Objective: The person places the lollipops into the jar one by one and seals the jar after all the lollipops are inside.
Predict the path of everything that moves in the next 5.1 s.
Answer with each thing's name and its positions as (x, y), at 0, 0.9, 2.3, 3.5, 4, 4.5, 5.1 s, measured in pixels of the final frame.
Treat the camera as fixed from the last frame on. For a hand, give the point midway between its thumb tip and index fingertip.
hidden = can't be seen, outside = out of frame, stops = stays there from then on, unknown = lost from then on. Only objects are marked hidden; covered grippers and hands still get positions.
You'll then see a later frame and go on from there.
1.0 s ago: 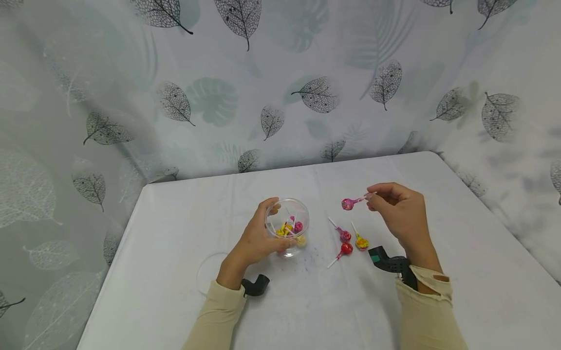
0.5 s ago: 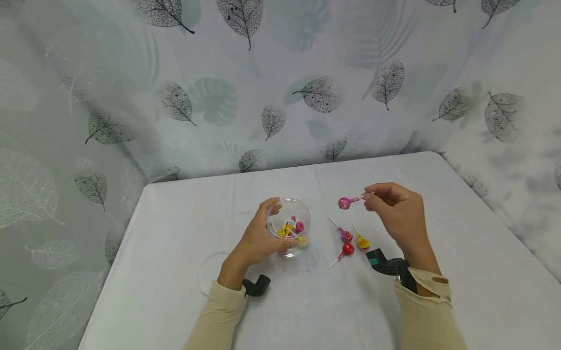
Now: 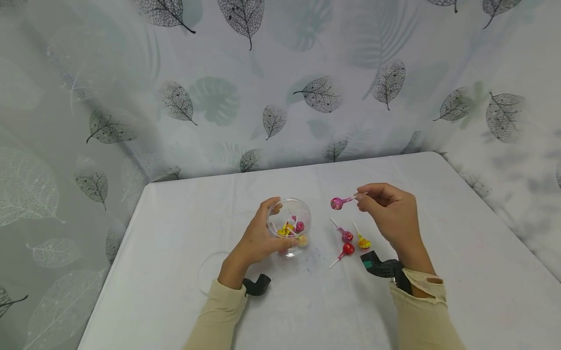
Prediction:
light pink lollipop: (338, 203) (329, 204) (309, 208) (299, 219) (295, 249) stops
right hand: (361, 192) (352, 194) (332, 203) (318, 214) (330, 204) (361, 212) (361, 233)

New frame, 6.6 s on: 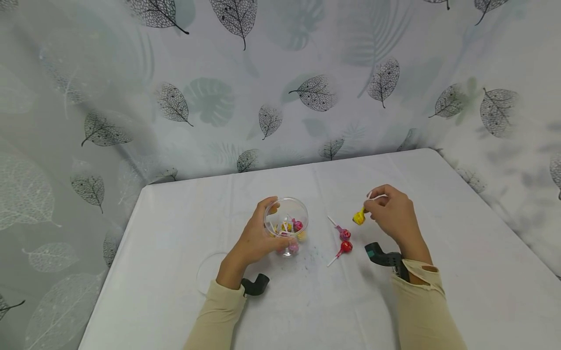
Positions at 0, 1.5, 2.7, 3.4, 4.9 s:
yellow lollipop: (359, 217) (348, 208) (340, 204) (336, 205) (323, 205)
right hand: (371, 199) (362, 192) (356, 192) (353, 194) (343, 198)

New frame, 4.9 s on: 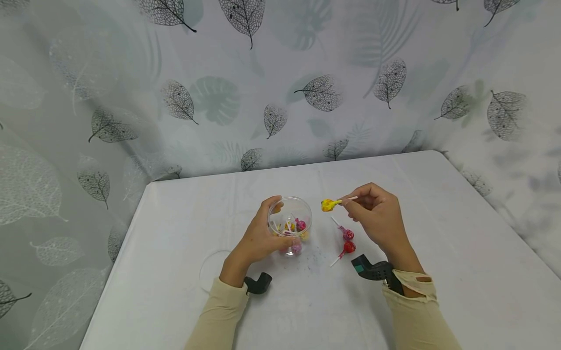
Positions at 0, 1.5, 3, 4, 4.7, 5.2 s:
yellow lollipop: (329, 205) (318, 207) (304, 215) (297, 221) (296, 224) (302, 236)
right hand: (348, 199) (338, 202) (319, 213) (309, 219) (306, 221) (310, 216)

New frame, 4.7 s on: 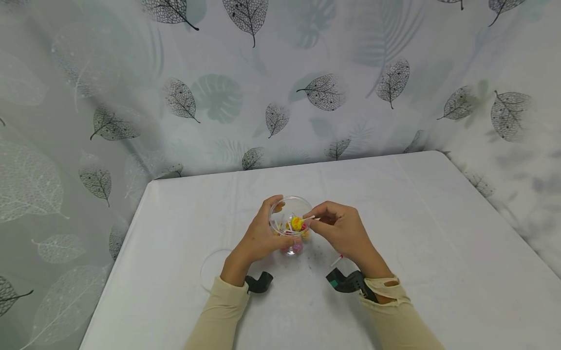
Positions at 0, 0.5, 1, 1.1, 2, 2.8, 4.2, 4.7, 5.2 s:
yellow lollipop: (297, 224) (303, 236) stops
dark pink lollipop: (349, 234) (349, 234) (349, 234) (349, 234) (349, 235) (344, 221) (340, 217) stops
right hand: (308, 221) (312, 216) (342, 213) (344, 216) (349, 225) (349, 209) (345, 204) stops

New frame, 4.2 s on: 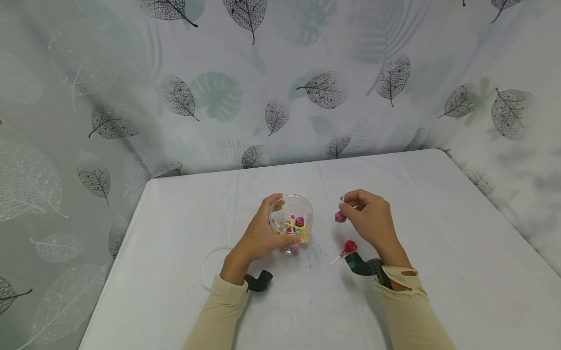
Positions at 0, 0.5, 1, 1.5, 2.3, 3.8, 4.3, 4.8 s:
dark pink lollipop: (340, 216) (338, 216) (338, 214) (336, 213) (332, 212) (329, 209) (323, 210) (320, 208)
right hand: (345, 203) (343, 202) (343, 202) (341, 201) (338, 199) (337, 199) (332, 200) (331, 201)

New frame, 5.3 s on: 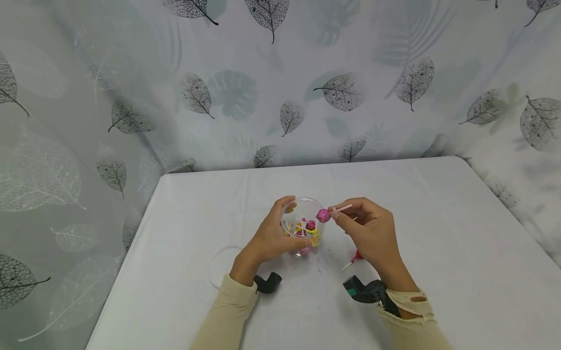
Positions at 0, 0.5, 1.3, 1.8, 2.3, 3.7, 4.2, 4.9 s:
dark pink lollipop: (324, 215) (317, 219) (310, 223) (308, 225) (305, 240) stops
right hand: (337, 211) (327, 217) (320, 223) (319, 225) (320, 222) (363, 257) (365, 251) (368, 236)

